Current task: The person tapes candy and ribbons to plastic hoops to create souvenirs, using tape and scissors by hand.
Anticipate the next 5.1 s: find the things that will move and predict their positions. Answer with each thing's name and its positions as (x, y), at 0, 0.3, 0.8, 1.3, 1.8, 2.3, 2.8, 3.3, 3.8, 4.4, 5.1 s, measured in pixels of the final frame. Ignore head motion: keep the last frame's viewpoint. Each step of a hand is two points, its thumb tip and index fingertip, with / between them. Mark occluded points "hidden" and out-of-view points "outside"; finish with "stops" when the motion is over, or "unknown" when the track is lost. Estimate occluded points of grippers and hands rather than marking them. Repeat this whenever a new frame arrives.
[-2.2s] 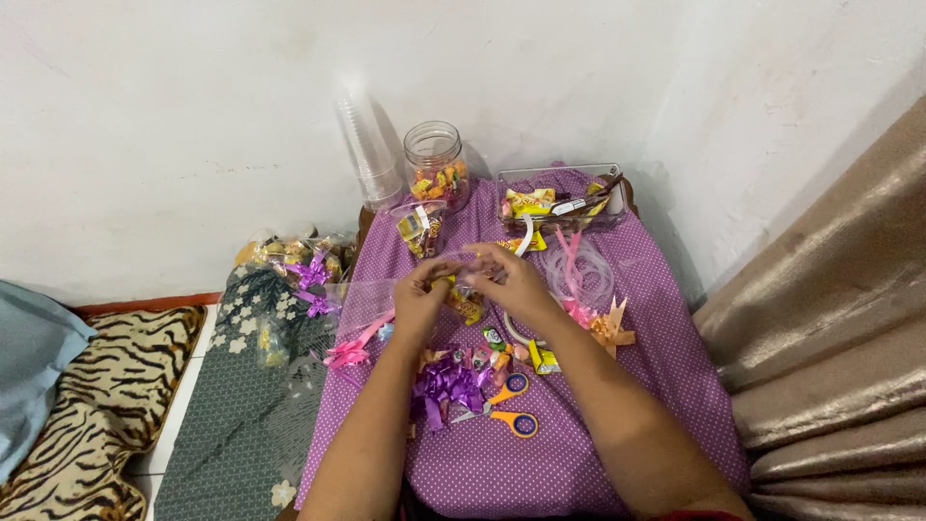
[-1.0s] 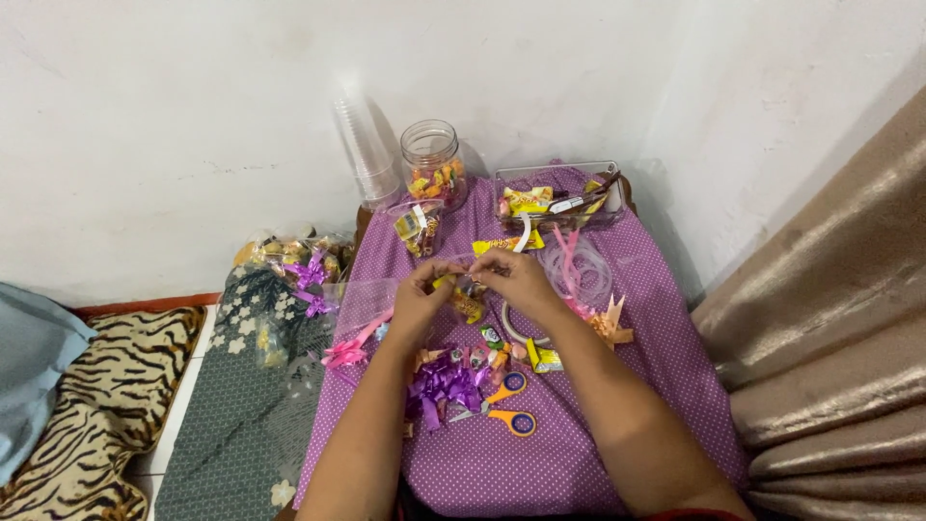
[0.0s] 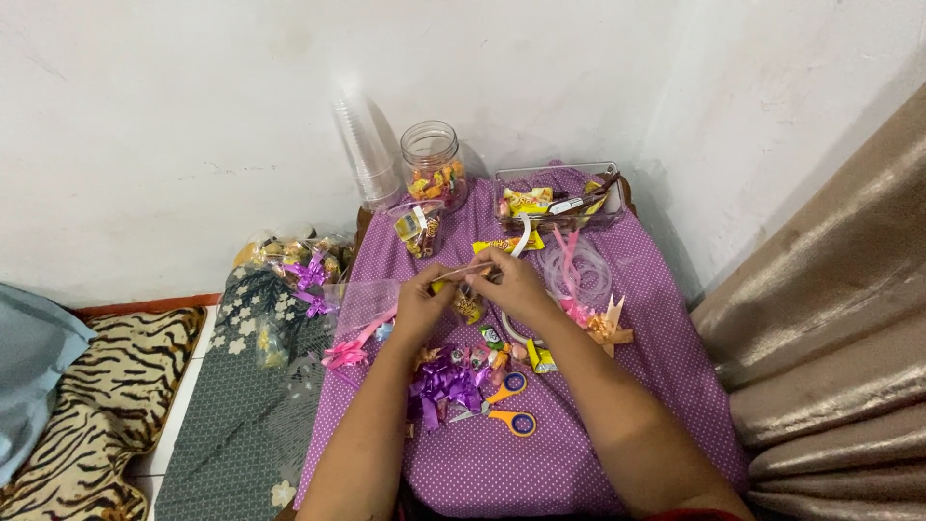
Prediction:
left hand: (468, 292)/(471, 285) (477, 286)/(471, 274) (468, 284)/(467, 282) (472, 291)/(469, 280) (466, 288)/(467, 276) (465, 284)/(465, 278) (466, 287)/(463, 279) (468, 283)/(461, 279) (469, 285)/(463, 280) (462, 279)/(457, 277) (450, 273)/(443, 274)
right hand: (469, 286)/(472, 272) (473, 284)/(475, 263) (468, 288)/(474, 279) (468, 287)/(465, 267) (464, 288)/(467, 266) (468, 292)/(467, 278) (468, 285)/(467, 278) (462, 299)/(464, 262) (480, 257)/(469, 253) (470, 268)/(465, 262) (535, 239)/(530, 228)

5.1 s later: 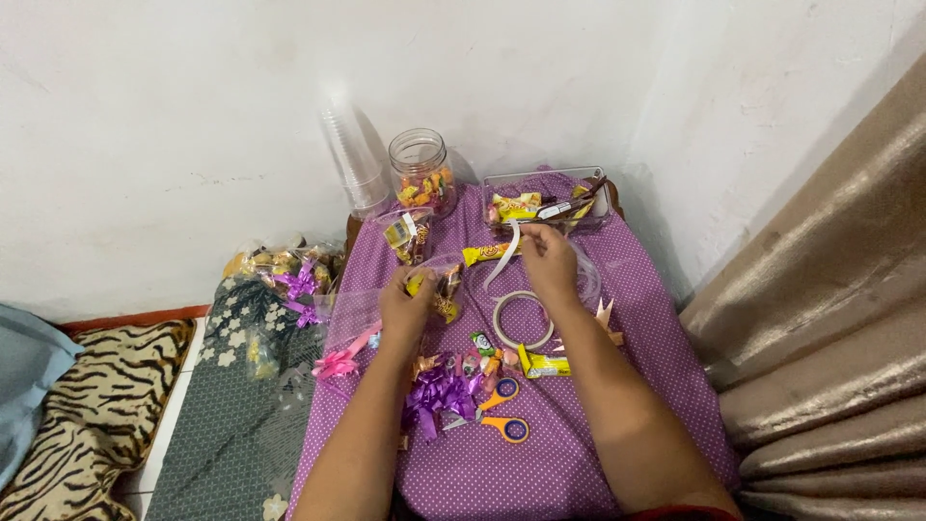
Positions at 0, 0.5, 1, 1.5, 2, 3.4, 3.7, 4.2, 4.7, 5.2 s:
clear plastic cup of candy with lid: (437, 289) (441, 293) (442, 291) (442, 291) (444, 288) (439, 290) (442, 289) (448, 288) (454, 288) (457, 285)
white tape strip: (505, 256) (500, 266) (505, 261) (506, 262) (496, 253) (452, 278) (452, 274) stops
left hand: (442, 278)/(435, 279) (445, 282)/(439, 283) (446, 281)/(439, 282) (448, 281)/(442, 282) (448, 279)/(441, 280) (445, 283)/(439, 275) (453, 288)/(448, 279) (457, 287)/(452, 282) (463, 289)/(456, 283) (467, 294)/(458, 259)
right hand: (526, 243)/(521, 232) (513, 247)/(512, 228) (523, 225)/(526, 208) (516, 228)/(520, 222) (503, 235)/(505, 228) (454, 274)/(447, 265) (455, 274)/(448, 261) (458, 277)/(451, 259) (463, 277)/(463, 232) (465, 272)/(468, 231)

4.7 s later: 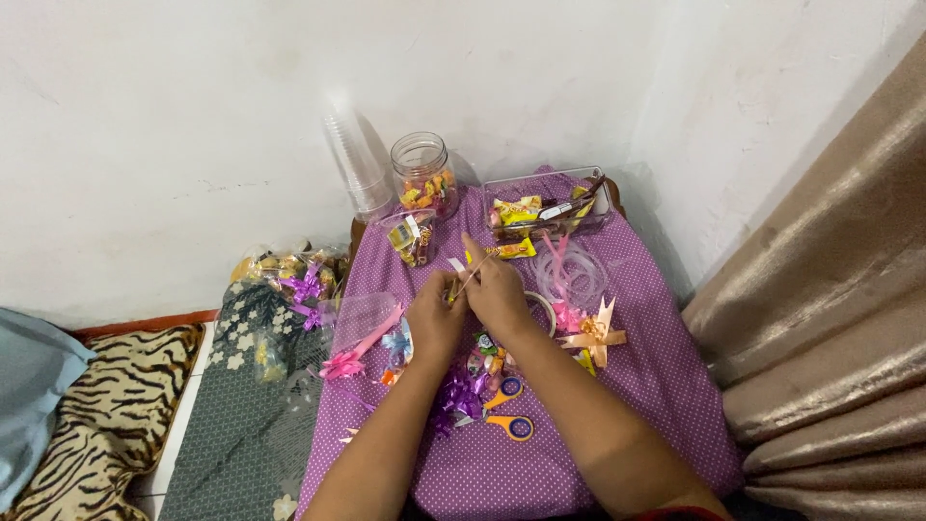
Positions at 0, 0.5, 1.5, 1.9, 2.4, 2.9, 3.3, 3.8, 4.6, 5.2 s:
clear plastic cup of candy with lid: (456, 288) (459, 285) (449, 287) (440, 286) stops
white tape strip: (457, 266) (458, 269) (459, 274) (449, 276) (439, 271) (441, 274) (446, 275) (457, 287) (448, 292) (445, 284)
left hand: (465, 289)/(458, 283) (469, 293)/(459, 259) (460, 285)/(456, 275) (449, 283)/(443, 275) (440, 279)/(437, 273) (439, 283)/(434, 273) (441, 283)/(436, 274) (447, 284)/(442, 274) (441, 276)/(437, 279) (438, 275)/(434, 274)
right hand: (464, 277)/(464, 232) (467, 271)/(469, 231) (465, 283)/(459, 235) (459, 288)/(447, 245) (453, 291)/(436, 253) (455, 287)/(441, 252) (453, 287)/(460, 266) (455, 285)/(477, 264) (449, 291)/(469, 264) (443, 290)/(453, 289)

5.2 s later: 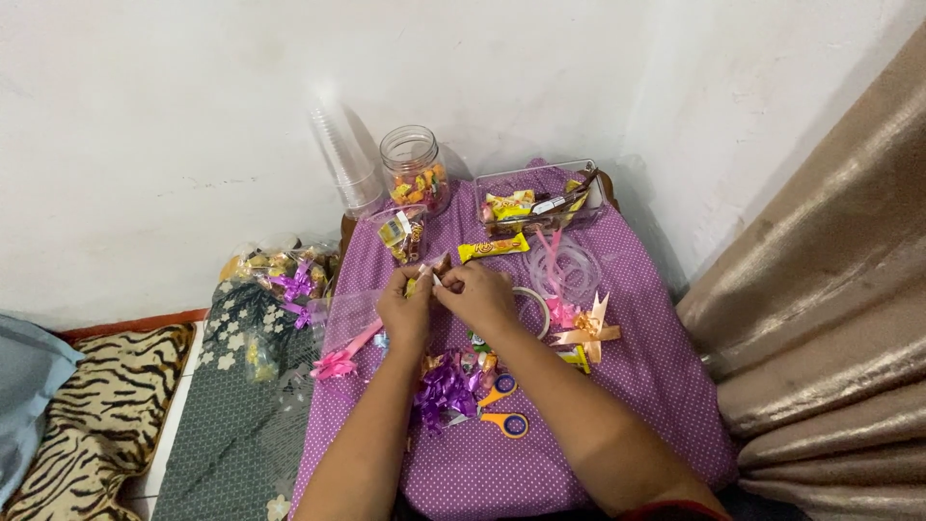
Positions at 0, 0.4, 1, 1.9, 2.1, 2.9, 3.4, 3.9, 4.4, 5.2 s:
white tape strip: (437, 281) (450, 278) (439, 272) (435, 276) (437, 282) (451, 290) (462, 286) (454, 285) stops
left hand: (430, 272)/(426, 271) (440, 270)/(433, 268) (441, 281)/(435, 273) (445, 277)/(434, 277) (438, 276)/(428, 276) (426, 270)/(419, 272) (424, 269)/(416, 271) (416, 266)/(407, 268) stops
right hand: (434, 288)/(445, 287) (444, 283)/(450, 284) (443, 278)/(446, 277) (439, 282)/(454, 293) (436, 292)/(450, 295) (444, 275)/(445, 280) (466, 253)/(454, 252) (506, 229)/(501, 225) (510, 248)/(512, 247) (486, 397)/(497, 382)

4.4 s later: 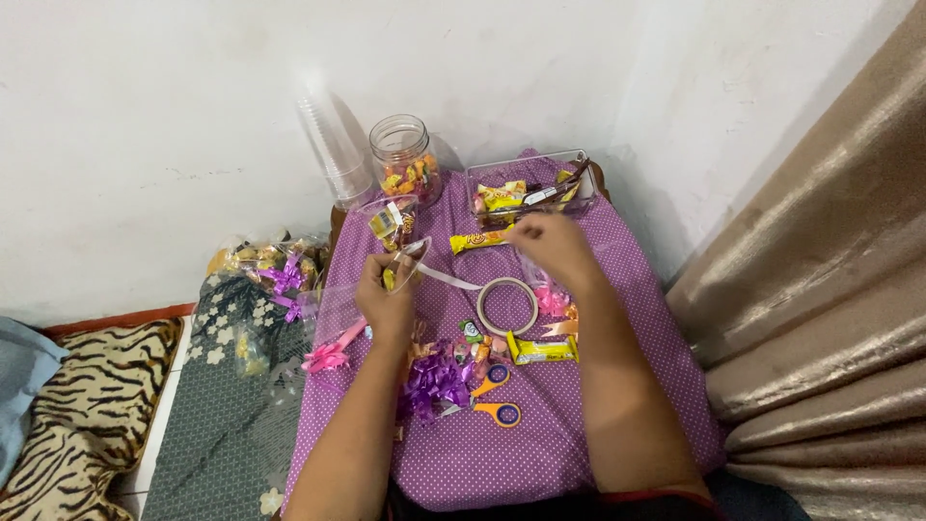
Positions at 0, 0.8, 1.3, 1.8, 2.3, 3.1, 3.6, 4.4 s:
orange-handled scissors: (482, 399) (482, 399) (486, 403) (484, 398) (491, 406) (501, 403) (486, 231) (448, 256)
right hand: (504, 241)/(506, 240) (481, 391)/(492, 376) (514, 400)/(493, 386) (513, 402)/(511, 386) (521, 413)/(500, 372) (538, 405)/(509, 374) (475, 248)/(474, 231) (440, 272)/(447, 265)

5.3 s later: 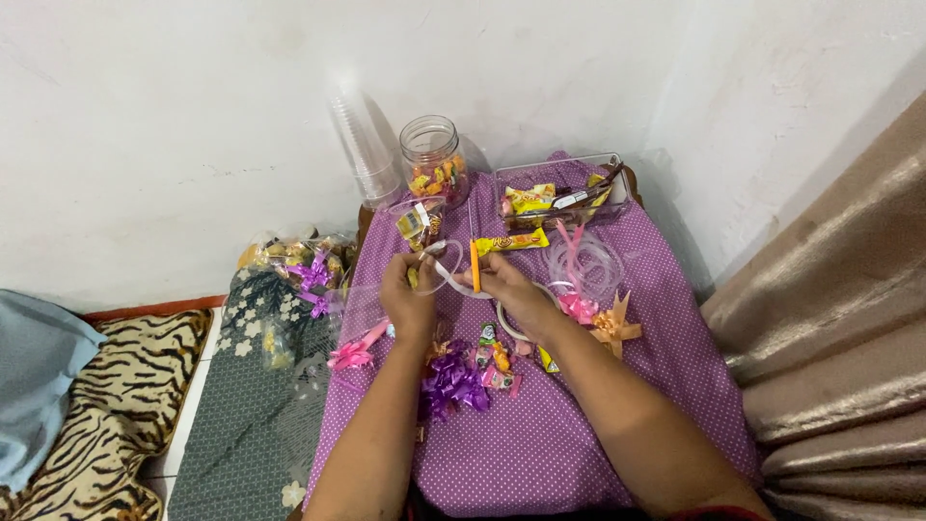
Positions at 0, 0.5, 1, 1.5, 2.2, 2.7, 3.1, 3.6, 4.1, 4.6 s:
clear plastic cup of candy with lid: (430, 269) (434, 274) (428, 271) (427, 271) (445, 274) (453, 277) stops
white tape strip: (456, 284) (461, 283) (461, 279) (460, 279) (471, 286) (478, 292) stops
orange-handled scissors: (475, 262) (483, 260) (499, 246) (508, 264) (501, 295) stops
left hand: (431, 261)/(425, 262) (431, 260)/(426, 265) (425, 258)/(420, 260) (426, 253)/(419, 259) (444, 263)/(444, 270) (454, 267)/(451, 277) (459, 271)/(458, 277) stops
right hand: (465, 278)/(466, 273) (472, 269)/(469, 272) (493, 264)/(502, 255) (513, 299)/(527, 287) (510, 321)/(533, 308) (514, 323)/(539, 312) (520, 320)/(543, 307) (521, 311)/(539, 307) stops

